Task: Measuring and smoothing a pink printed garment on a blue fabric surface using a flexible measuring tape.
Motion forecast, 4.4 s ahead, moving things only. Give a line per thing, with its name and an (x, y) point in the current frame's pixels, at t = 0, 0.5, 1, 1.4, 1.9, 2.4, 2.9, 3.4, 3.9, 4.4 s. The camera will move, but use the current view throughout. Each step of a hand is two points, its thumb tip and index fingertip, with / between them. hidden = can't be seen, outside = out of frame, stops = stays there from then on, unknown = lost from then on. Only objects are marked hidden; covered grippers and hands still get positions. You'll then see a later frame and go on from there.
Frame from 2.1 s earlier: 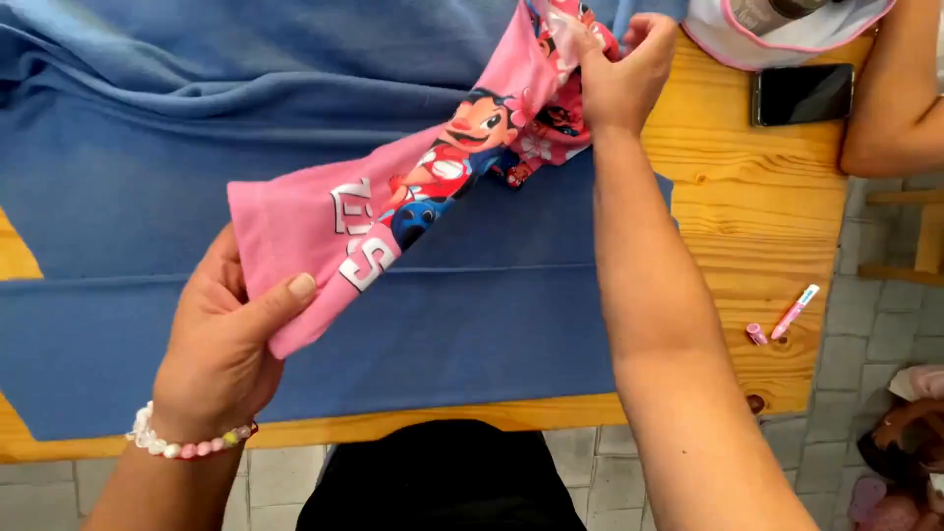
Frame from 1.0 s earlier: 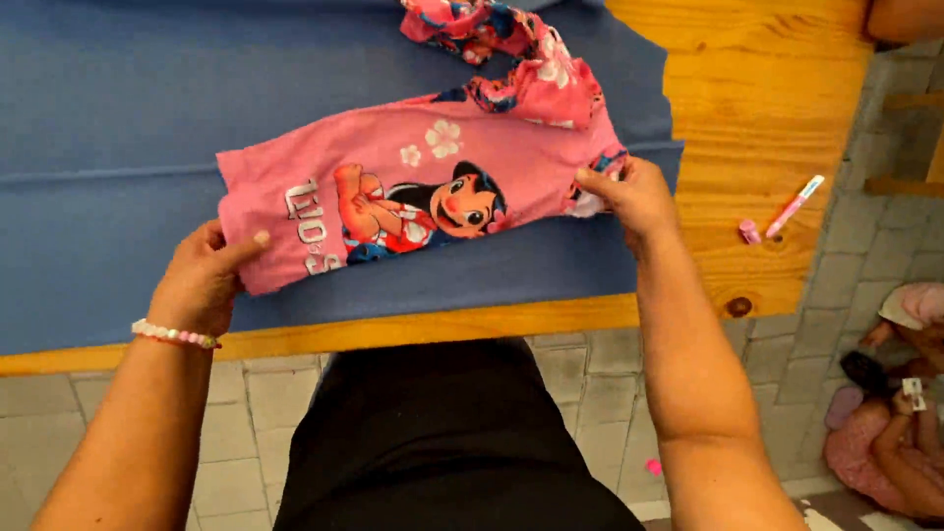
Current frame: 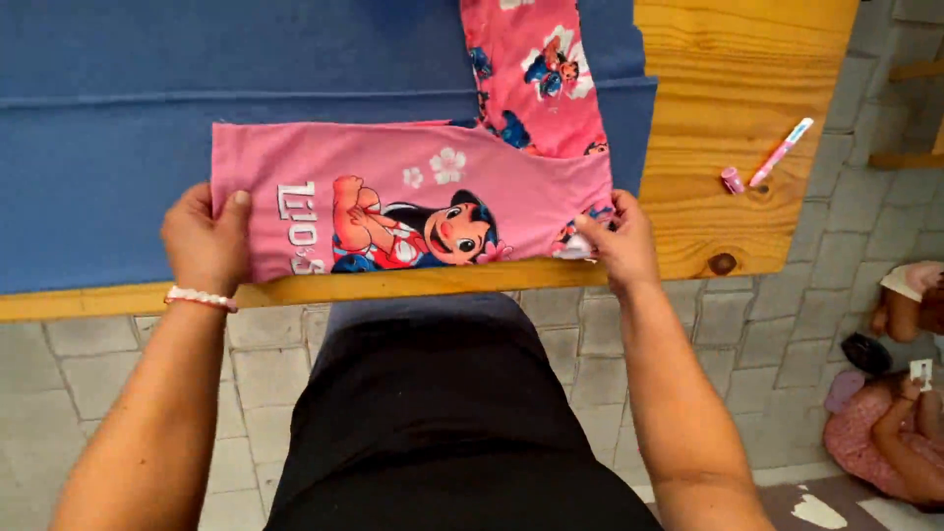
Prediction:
left hand: (238, 197)/(228, 223) (236, 193)/(238, 196) (245, 193)/(233, 194) (251, 192)/(230, 198) (250, 133)/(233, 136) (256, 145)/(227, 132) (245, 147)/(239, 132) (257, 152)/(230, 144) (257, 140)/(231, 143) (247, 146)/(215, 135)
right hand: (576, 218)/(592, 202) (584, 196)/(592, 181) (588, 195)/(607, 189) (583, 198)/(608, 190) (564, 134)/(573, 123) (576, 107)/(594, 99) (587, 88)/(592, 88) (586, 93)/(594, 94) (580, 83)/(595, 82) (570, 76)/(607, 85)

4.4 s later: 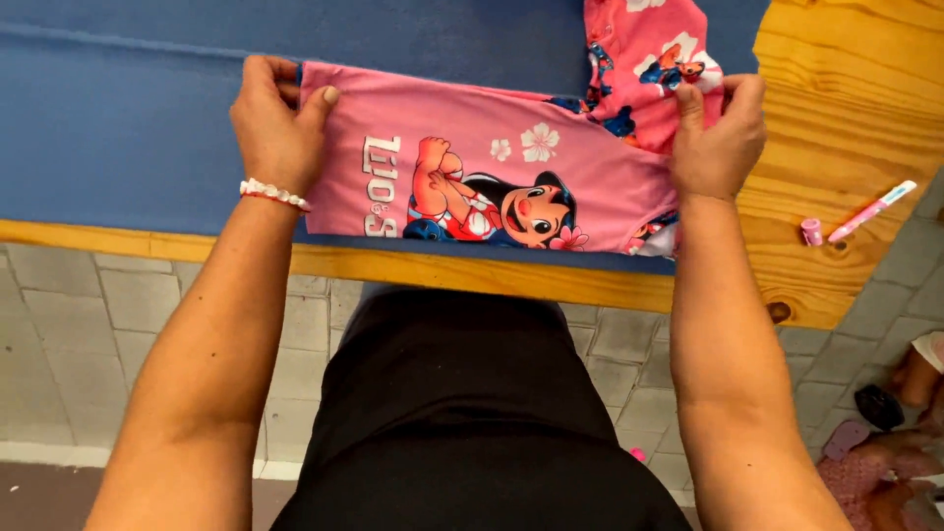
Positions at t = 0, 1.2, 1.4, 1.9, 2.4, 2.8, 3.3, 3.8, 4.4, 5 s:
pink printed child's shirt: (524, 152) (540, 149) (532, 147) (516, 146) (521, 145) (527, 145) (533, 149) (530, 130) stops
blue fleece fabric: (339, 41) (205, 101) (216, 93) (374, 39) (232, 96) (235, 118) (401, 7) stops
left hand: (326, 96)/(297, 79) (337, 97)/(309, 104) (314, 87)/(304, 94) (306, 81)/(293, 90) (299, 116)/(292, 133) (322, 144)/(295, 153) (385, 219)/(351, 148) (434, 340)/(483, 266) (587, 250)/(636, 188) (635, 272)/(691, 233)
right hand: (683, 79)/(717, 95) (681, 128)/(704, 142) (706, 119)/(722, 141) (694, 110)/(717, 131) (675, 167)/(705, 184) (665, 176)/(704, 189) (626, 240)/(665, 178) (554, 343)/(537, 274) (622, 232)/(671, 172) (686, 262)/(687, 241)

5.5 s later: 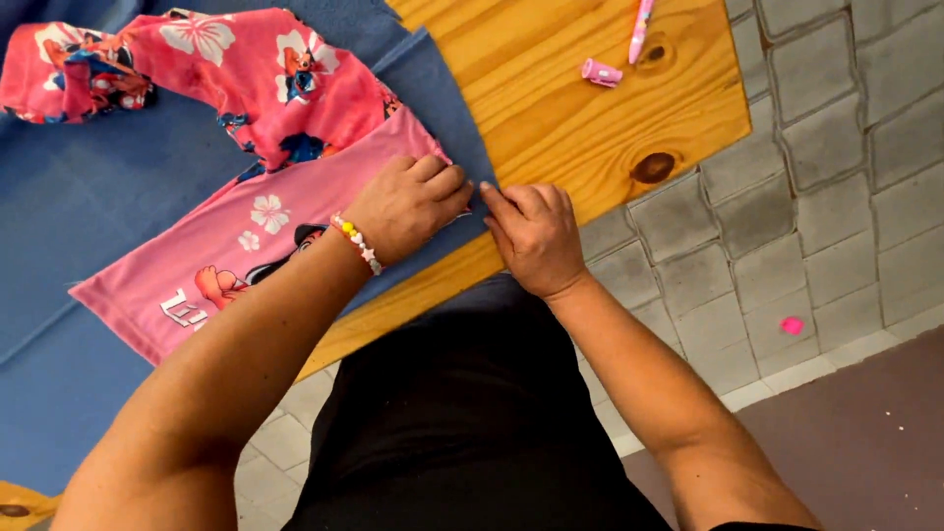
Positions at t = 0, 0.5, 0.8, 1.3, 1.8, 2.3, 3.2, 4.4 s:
pink printed child's shirt: (280, 192) (280, 192) (280, 192) (280, 192) (280, 192) (280, 192) (280, 192) (299, 209)
blue fleece fabric: (147, 184) (147, 184) (147, 184) (147, 184) (147, 184) (147, 184) (147, 184) (91, 285)
left hand: (469, 201)/(463, 196) (464, 199)/(473, 181) (467, 199)/(471, 184) (456, 274)/(474, 196) (449, 288)/(469, 191) (448, 288)/(468, 197) (452, 288)/(465, 204) (159, 341)/(111, 345)
right hand: (486, 215)/(483, 188) (493, 211)/(494, 205) (494, 213)/(494, 210) (491, 226)/(485, 212) (483, 236)/(487, 226) (481, 227)/(481, 221) (449, 144)/(441, 139) (424, 148)/(422, 99)

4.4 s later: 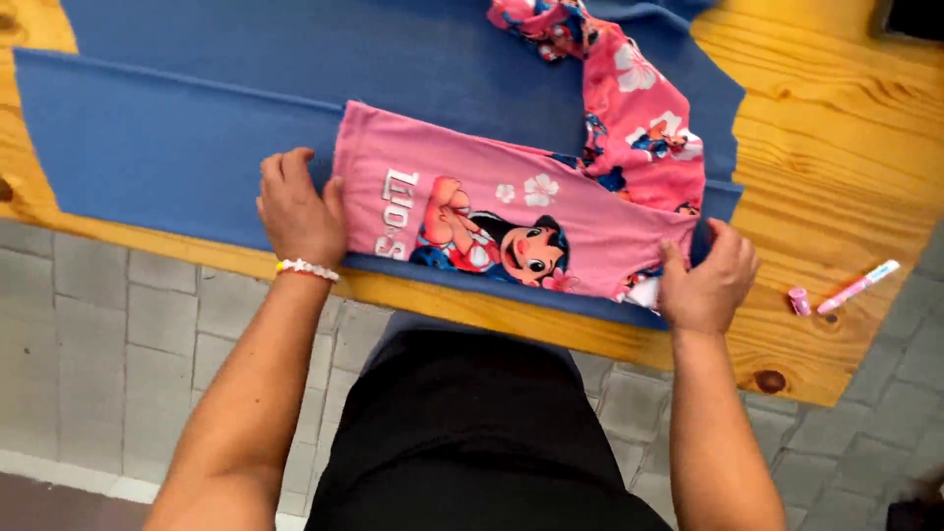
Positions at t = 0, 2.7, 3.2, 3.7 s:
blue fleece fabric: (317, 96) (420, 172) (414, 182) (409, 190)
right hand: (667, 245)/(711, 222) (696, 232)/(718, 220) (706, 239)/(721, 233) (700, 281)/(715, 272)

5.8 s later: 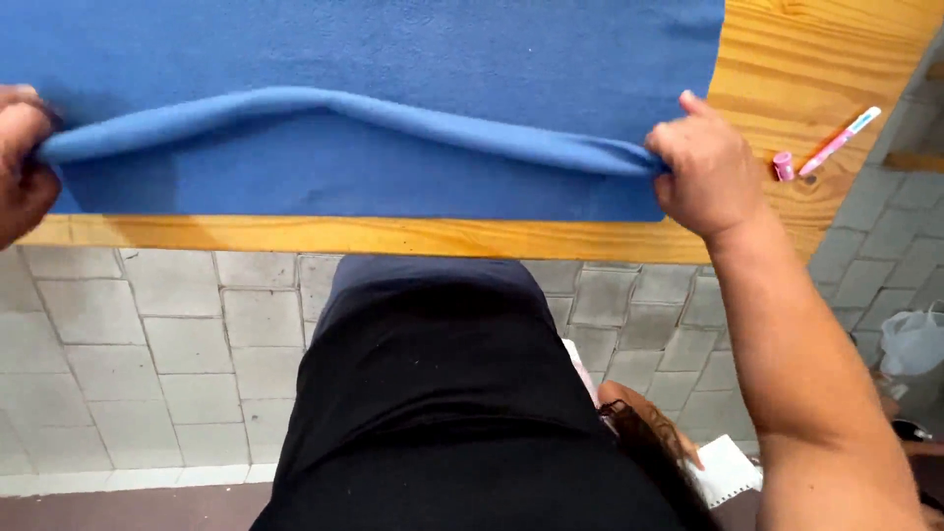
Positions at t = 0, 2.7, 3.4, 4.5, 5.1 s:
blue fleece fabric: (361, 106) (370, 104) (371, 101) (366, 104) (311, 93)
right hand: (677, 172)/(660, 156) (677, 122)/(707, 106) (650, 201)/(667, 191) (670, 187)/(684, 185) (648, 193)/(669, 189)

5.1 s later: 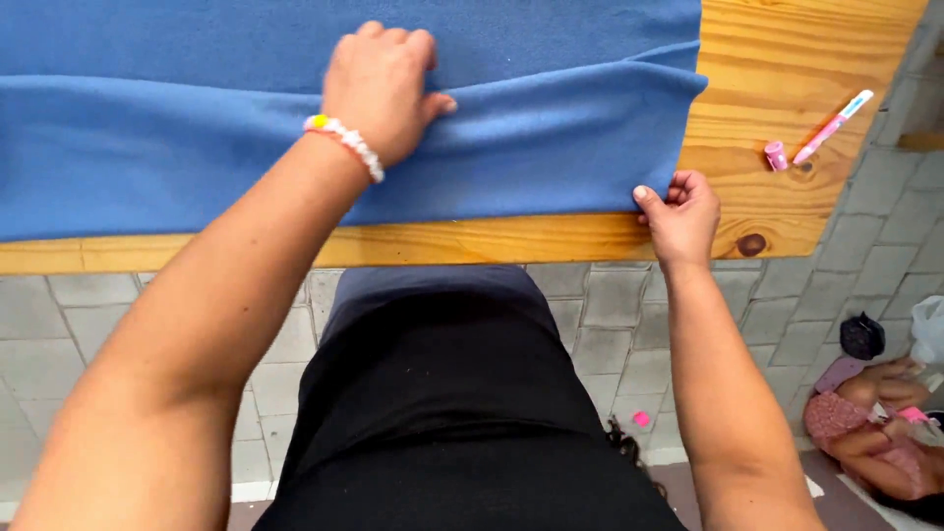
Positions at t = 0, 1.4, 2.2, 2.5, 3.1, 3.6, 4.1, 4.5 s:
blue fleece fabric: (295, 111) (382, 82) (417, 86) (410, 93) (242, 80) (246, 63) (261, 62) (307, 66)
right hand: (639, 188)/(660, 182) (627, 195)/(657, 192) (650, 196)/(658, 189) (657, 194)/(665, 187) (459, 213)/(447, 223) (416, 224)/(406, 216) (420, 223)/(406, 215) (520, 178)/(533, 155)

